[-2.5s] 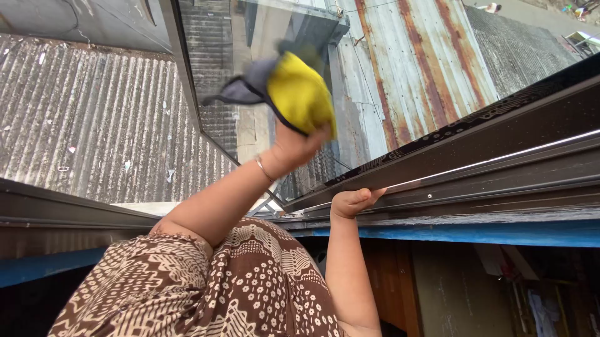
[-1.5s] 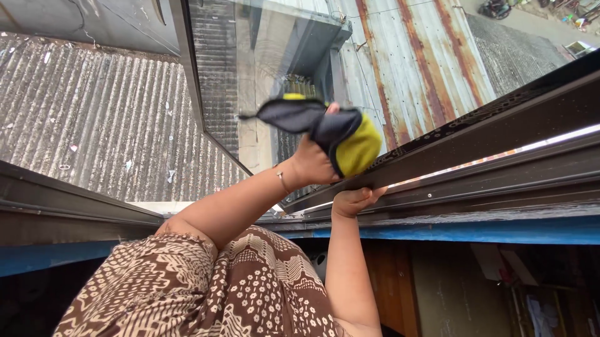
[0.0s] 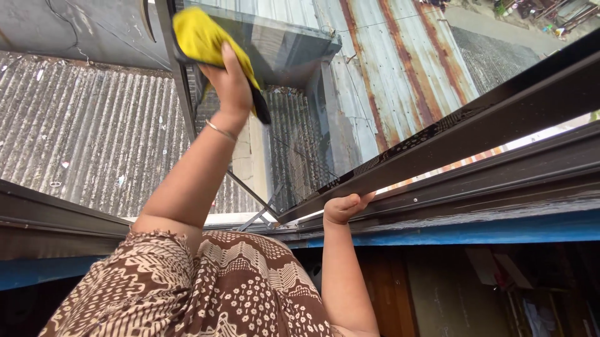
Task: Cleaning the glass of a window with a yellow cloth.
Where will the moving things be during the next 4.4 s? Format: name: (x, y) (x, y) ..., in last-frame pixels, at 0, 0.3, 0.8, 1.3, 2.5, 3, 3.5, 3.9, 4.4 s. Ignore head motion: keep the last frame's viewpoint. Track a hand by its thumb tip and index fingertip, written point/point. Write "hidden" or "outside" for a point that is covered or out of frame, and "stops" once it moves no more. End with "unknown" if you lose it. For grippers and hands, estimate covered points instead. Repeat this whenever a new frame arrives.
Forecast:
yellow and grey cloth: (211, 47) (331, 19) (280, 101) hidden (280, 145) (226, 100) (271, 162) (243, 133) (255, 138)
left hand: (227, 47)/(207, 36) (371, 39)/outside (316, 130)/(308, 102) unknown
right hand: (357, 197)/(373, 176) (359, 197)/(374, 175) (363, 195)/(375, 179) (358, 201)/(370, 179) (362, 194)/(378, 177) (362, 196)/(382, 179) (363, 195)/(382, 178) (362, 192)/(384, 174) (366, 194)/(388, 177)

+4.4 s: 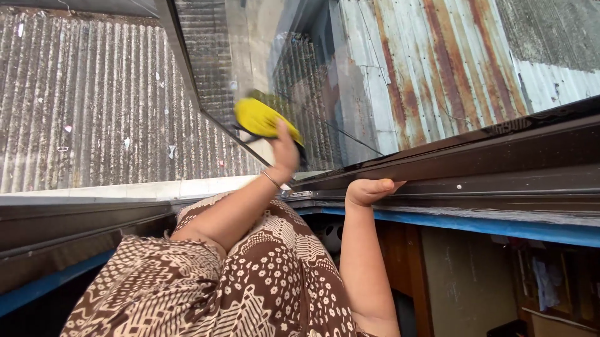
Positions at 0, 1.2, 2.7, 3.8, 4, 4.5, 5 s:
yellow and grey cloth: (262, 120) (316, 122) (210, 33) (274, 100) (335, 138) (197, 6) (327, 151)
left hand: (281, 123)/(276, 116) (346, 140)/(340, 120) (234, 34)/(222, 23) (300, 109)/(291, 96) (355, 159)/(354, 136) outside (348, 164)/(342, 137)
right hand: (390, 183)/(413, 161) (387, 180)/(405, 158) (381, 175)/(403, 151) stops

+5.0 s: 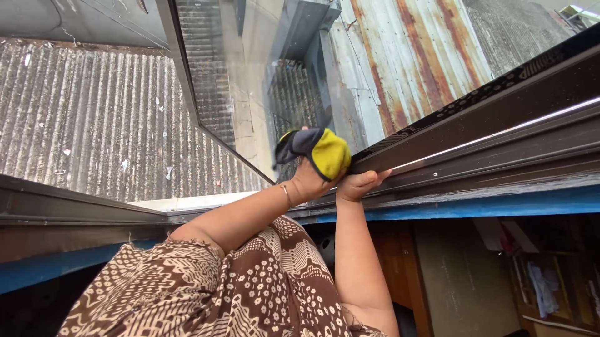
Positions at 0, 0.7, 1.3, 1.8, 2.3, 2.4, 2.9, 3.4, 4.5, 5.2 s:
yellow and grey cloth: (321, 153) (244, 106) (204, 71) (325, 149) (190, 23) (213, 48) (312, 55) (209, 48) (343, 104) (383, 93)
left hand: (342, 166)/(335, 139) (261, 108)/(247, 102) (210, 63)/(209, 59) (345, 164)/(341, 138) (202, 17)/(196, 11) (231, 50)/(218, 40) (339, 92)/(333, 49) (231, 53)/(216, 42) (363, 131)/(359, 100) unknown

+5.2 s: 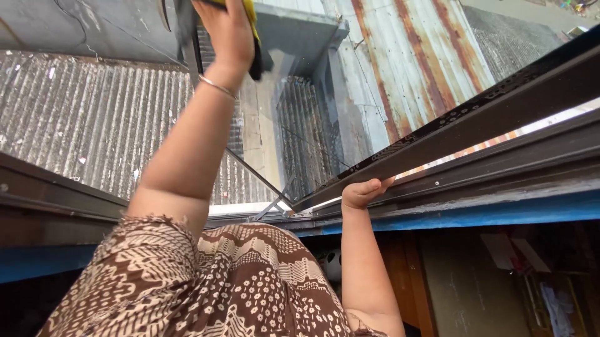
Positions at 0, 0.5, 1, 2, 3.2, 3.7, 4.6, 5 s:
yellow and grey cloth: (386, 101) (429, 88) (326, 90) (233, 92) (322, 154) (206, 53) (524, 130) (356, 182)
right hand: (377, 181)/(392, 159) (439, 156)/(476, 147) (513, 130)/(540, 113) (515, 126)/(553, 124) (521, 132)/(558, 124) (509, 134)/(545, 132) (487, 145)/(548, 142) (346, 179)/(377, 185)

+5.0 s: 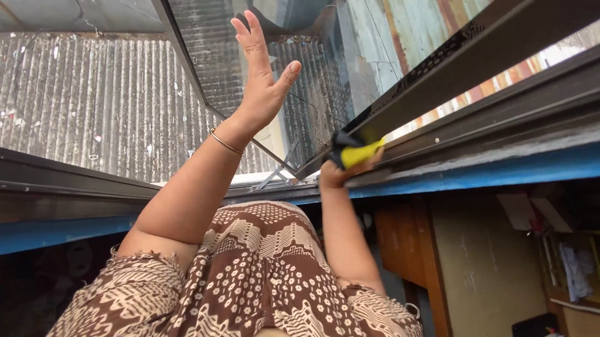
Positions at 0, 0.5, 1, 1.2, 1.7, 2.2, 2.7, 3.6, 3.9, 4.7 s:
yellow and grey cloth: (356, 152) (436, 105) (311, 159) (294, 139) (248, 66) (220, 46) (219, 65) (324, 119) outside outside
left hand: (299, 66)/(248, 21) (290, 76)/(260, 30) (224, 131)/(220, 117) (206, 142)/(206, 132) (189, 155)/(193, 145) (178, 160)/(182, 151) (180, 164)/(188, 156) (269, 77)/(232, 26) (308, 78)/outside (299, 89)/(242, 5)
right hand: (347, 149)/(379, 153) (409, 107)/(470, 118) (313, 160)/(305, 145) (292, 147)/(282, 130) (261, 90)/(231, 67) (228, 71)/(209, 39) (232, 81)/(208, 65) (331, 133)/(312, 106) (398, 19)/outside unknown

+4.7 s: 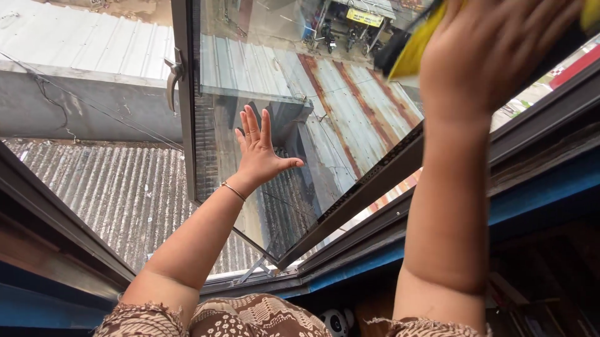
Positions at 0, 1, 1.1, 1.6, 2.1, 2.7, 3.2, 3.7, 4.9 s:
yellow and grey cloth: (431, 37) (450, 136) (395, 176) (328, 232) (315, 212) (256, 126) (362, 63) hidden outside
left hand: (301, 167)/(264, 110) (305, 166)/(271, 112) (306, 167)/(272, 113) (310, 168)/(276, 114) (300, 194)/(295, 161) (278, 150)/(267, 120) (385, 99)/(390, 38) unknown
right hand: outside (417, 141)/(473, 146) (374, 176)/(418, 181) (322, 234)/(333, 225) (332, 212)/(335, 197) (432, 159)/(504, 160) (422, 142)/(481, 139) (426, 148)/(461, 148) (425, 147)/(441, 153)

